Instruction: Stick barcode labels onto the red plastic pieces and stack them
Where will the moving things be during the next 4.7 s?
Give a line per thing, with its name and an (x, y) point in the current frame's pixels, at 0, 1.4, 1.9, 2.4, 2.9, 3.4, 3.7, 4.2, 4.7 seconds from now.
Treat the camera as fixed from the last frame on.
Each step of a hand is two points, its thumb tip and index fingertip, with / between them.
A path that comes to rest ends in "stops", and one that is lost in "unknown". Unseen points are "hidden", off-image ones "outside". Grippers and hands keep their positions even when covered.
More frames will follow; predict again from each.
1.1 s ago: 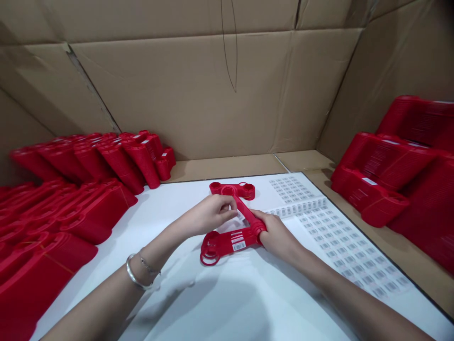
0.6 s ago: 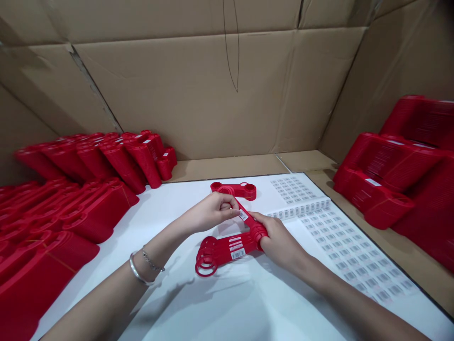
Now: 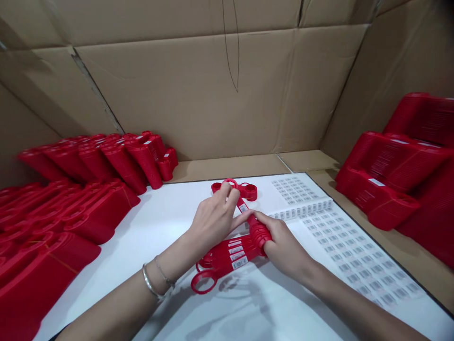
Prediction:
bunch of red plastic handles with barcodes: (233, 250) (242, 238) (241, 238) (235, 247) (234, 247) (232, 254) (232, 255) (236, 245) (243, 237)
left hand: (247, 207)/(235, 199) (238, 222)/(248, 223) (242, 219)/(241, 225) (245, 212)/(240, 217) (245, 211)/(241, 216) (254, 213)/(240, 207) (236, 194)/(232, 184) (225, 190)/(233, 185) (238, 212)/(237, 212)
right hand: (266, 243)/(240, 226) (270, 235)/(246, 218) (268, 235)/(246, 216) (266, 240)/(239, 217) (267, 241)/(240, 220) (268, 244)/(240, 219) (264, 244)/(236, 215) (270, 240)/(239, 215) (275, 236)/(248, 210)

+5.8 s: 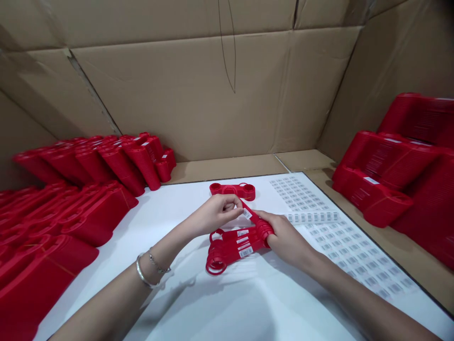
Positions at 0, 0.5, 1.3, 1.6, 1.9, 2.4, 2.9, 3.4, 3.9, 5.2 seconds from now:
bunch of red plastic handles with barcodes: (239, 242) (238, 245) (233, 254) (237, 251) (245, 247) (248, 240) (249, 235) (251, 233) (252, 237) (247, 245)
white barcode label: (247, 213) (247, 213) (242, 213) (245, 212) (251, 214) (251, 215) (252, 222) hidden hidden hidden
left hand: (244, 210)/(239, 217) (246, 210)/(241, 217) (238, 199)/(236, 189) (255, 221)/(243, 194) (224, 198)/(233, 192) (227, 205)/(234, 200) (245, 213)/(245, 218) (242, 215)/(243, 213) (240, 190)/(237, 186) (246, 222)/(248, 228)
right hand: (269, 236)/(241, 217) (269, 238)/(242, 223) (267, 241)/(238, 226) (268, 240)/(247, 230) (276, 242)/(247, 225) (279, 238)/(250, 215) (280, 234)/(253, 209) (280, 233)/(255, 204) (280, 235)/(255, 205) (275, 240)/(249, 218)

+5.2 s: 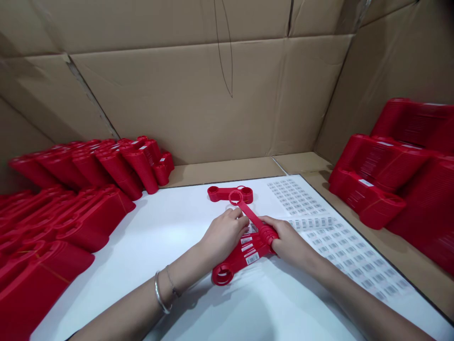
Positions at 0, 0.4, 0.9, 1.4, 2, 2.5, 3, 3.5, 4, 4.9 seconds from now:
bunch of red plastic handles with barcodes: (245, 249) (243, 252) (240, 259) (240, 262) (239, 263) (245, 252) (250, 251) (251, 249) (247, 251) (246, 254)
left hand: (244, 226)/(246, 232) (247, 214)/(242, 221) (249, 213)/(244, 220) (253, 216)/(244, 217) (256, 221)/(239, 187) (223, 201)/(232, 194) (251, 223)/(253, 223) (251, 227)/(251, 230) (256, 214)/(251, 222) (256, 211)/(253, 220)
right hand: (273, 244)/(247, 222) (277, 245)/(246, 218) (277, 252)/(244, 223) (274, 249)/(243, 217) (272, 249)/(243, 219) (274, 243)/(248, 216) (283, 245)/(254, 219) (278, 243)/(255, 226) (279, 246)/(252, 221) (280, 247)/(251, 225)

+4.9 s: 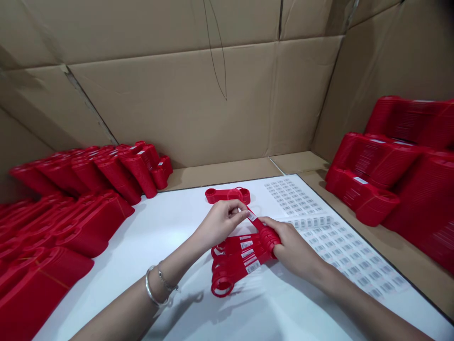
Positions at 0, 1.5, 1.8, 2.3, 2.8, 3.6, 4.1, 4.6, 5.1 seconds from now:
bunch of red plastic handles with barcodes: (243, 255) (237, 265) (236, 266) (235, 270) (231, 267) (231, 267) (204, 225) (212, 216) (213, 213)
white barcode label: (252, 216) (244, 219) (245, 223) (244, 224) hidden hidden (224, 218) (221, 210) (220, 210)
left hand: (252, 212)/(249, 221) (252, 220)/(243, 189) (255, 236)/(248, 201) (253, 232)/(247, 221) (234, 236)/(233, 235) (223, 285)/(219, 272) (216, 233)/(205, 232) (210, 212)/(214, 205) (223, 202)/(225, 200)
right hand: (277, 247)/(247, 226) (271, 253)/(242, 229) (271, 254)/(242, 229) (272, 256)/(242, 232) (261, 255)/(246, 247) (262, 266)/(245, 260) (228, 236)/(229, 225) (225, 223)/(225, 216) (235, 204)/(236, 199)

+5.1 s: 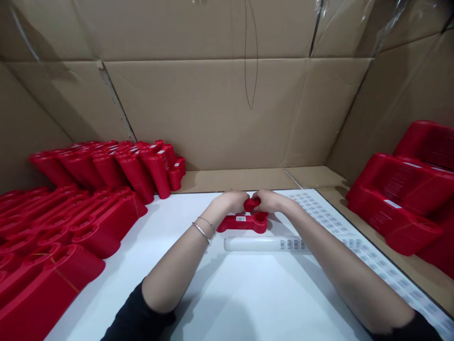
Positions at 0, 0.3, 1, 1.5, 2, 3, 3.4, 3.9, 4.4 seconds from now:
bunch of red plastic handles: (247, 205) (248, 204) (239, 190) (231, 186) (239, 200) (292, 306) (306, 318) (304, 308) (290, 292)
left hand: (243, 210)/(244, 208) (244, 213)/(243, 213) (234, 196)/(232, 196) (233, 193)/(230, 192) (241, 211)/(233, 213) (297, 269)/(306, 246) (287, 334)/(287, 293) (291, 324)/(281, 298) (299, 306)/(276, 293)
right hand: (254, 213)/(254, 208) (257, 213)/(254, 207) (256, 198)/(257, 198) (251, 200)/(250, 197) unknown

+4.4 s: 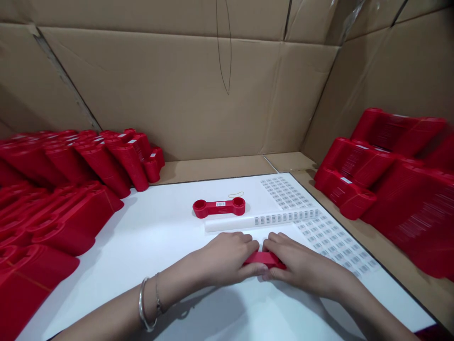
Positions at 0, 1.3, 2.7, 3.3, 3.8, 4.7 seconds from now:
bunch of red plastic handles: (260, 260) (248, 229) (239, 234) (246, 224) (249, 213) (246, 211)
left hand: (266, 271)/(249, 264) (226, 219)/(240, 206) (231, 196)/(236, 200) (232, 192)/(239, 189) (222, 219)/(220, 226) (228, 221)/(229, 226)
right hand: (266, 279)/(273, 269) (277, 239)/(267, 241) (247, 277)/(230, 269) (259, 258)/(245, 250) (262, 242)/(256, 237) (259, 237)/(252, 235)

